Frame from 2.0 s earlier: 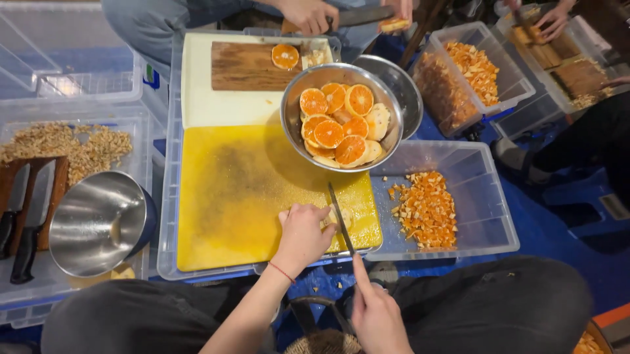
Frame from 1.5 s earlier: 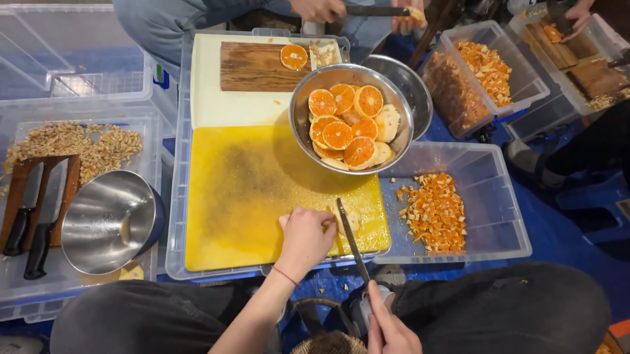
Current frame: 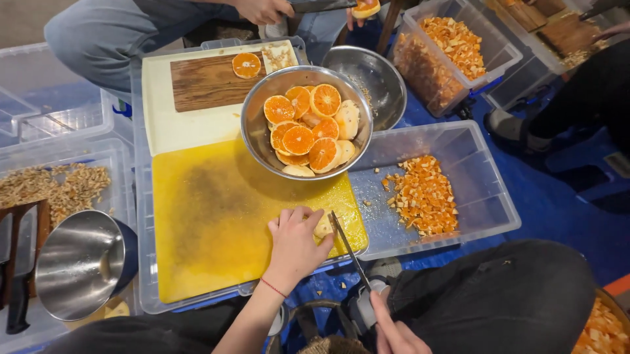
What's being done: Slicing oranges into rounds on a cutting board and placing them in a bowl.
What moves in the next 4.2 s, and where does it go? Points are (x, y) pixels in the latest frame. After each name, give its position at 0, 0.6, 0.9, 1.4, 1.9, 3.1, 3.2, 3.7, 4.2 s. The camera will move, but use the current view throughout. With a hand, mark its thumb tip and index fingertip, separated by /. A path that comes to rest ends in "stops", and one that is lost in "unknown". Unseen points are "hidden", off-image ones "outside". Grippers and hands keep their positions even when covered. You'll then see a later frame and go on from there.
long kitchen knife: (352, 256) (344, 245) (345, 239) (334, 236) (404, 219) (333, 239) (336, 238) (337, 241) (363, 249)
pale peeled orange slice: hidden hidden hidden hidden hidden (318, 227) (319, 226) (324, 226) (332, 223)
left hand: (331, 235)/(323, 213) (322, 238)/(321, 226) (321, 237)/(319, 226) (316, 236)/(313, 224) (306, 155)/(297, 144) (320, 236)/(318, 218) (320, 236)/(315, 219) (317, 234)/(313, 220) (337, 234)/(330, 208)
right hand: (384, 329)/(376, 297) (370, 316)/(363, 279) (368, 311)/(362, 275) (357, 304)/(352, 268) (414, 276)/(415, 243) (359, 311)/(351, 273) (361, 309)/(356, 273) (362, 309)/(358, 272) (389, 318)/(387, 284)

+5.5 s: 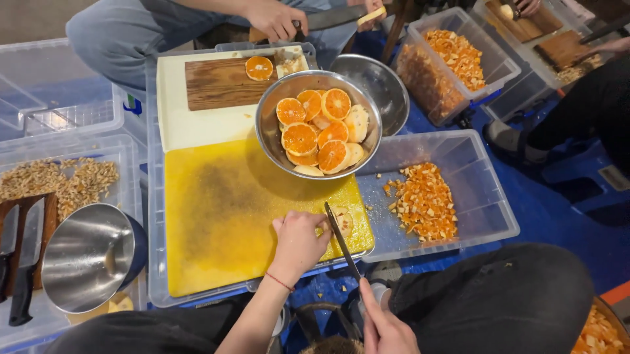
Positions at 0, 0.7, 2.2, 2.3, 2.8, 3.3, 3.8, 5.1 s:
long kitchen knife: (345, 249) (391, 225) hidden (351, 262) (334, 263) (328, 264) (370, 248) (334, 227)
pale peeled orange slice: (338, 222) (392, 207) hidden hidden hidden hidden hidden hidden
bright orange round slice: (298, 139) (298, 138) (315, 231) (315, 240) (317, 234) (320, 232) (330, 229) (330, 229)
left hand: (327, 231)/(327, 225) (302, 159)/(299, 148) (317, 251)/(297, 218) (314, 254)/(297, 222) (312, 253)/(295, 225) (300, 255)/(297, 246) (341, 248)/(314, 215) (332, 246)/(318, 216)
right hand: (371, 322)/(366, 285) (402, 282)/(402, 250) unknown

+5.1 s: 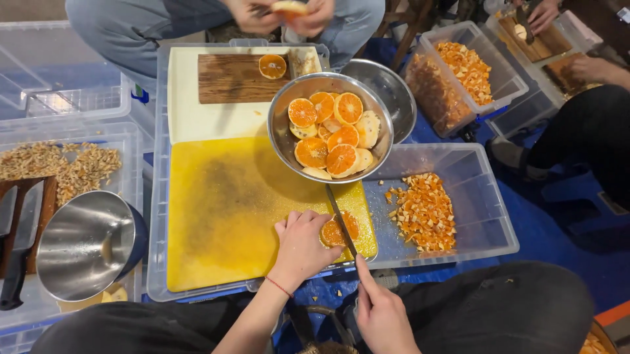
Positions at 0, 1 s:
long kitchen knife: (345, 229) (382, 244)
bright orange round slice: (339, 230) (378, 216)
left hand: (342, 248)/(329, 217) (316, 211)/(312, 198)
right hand: (365, 297)/(362, 260) (396, 301)/(396, 268)

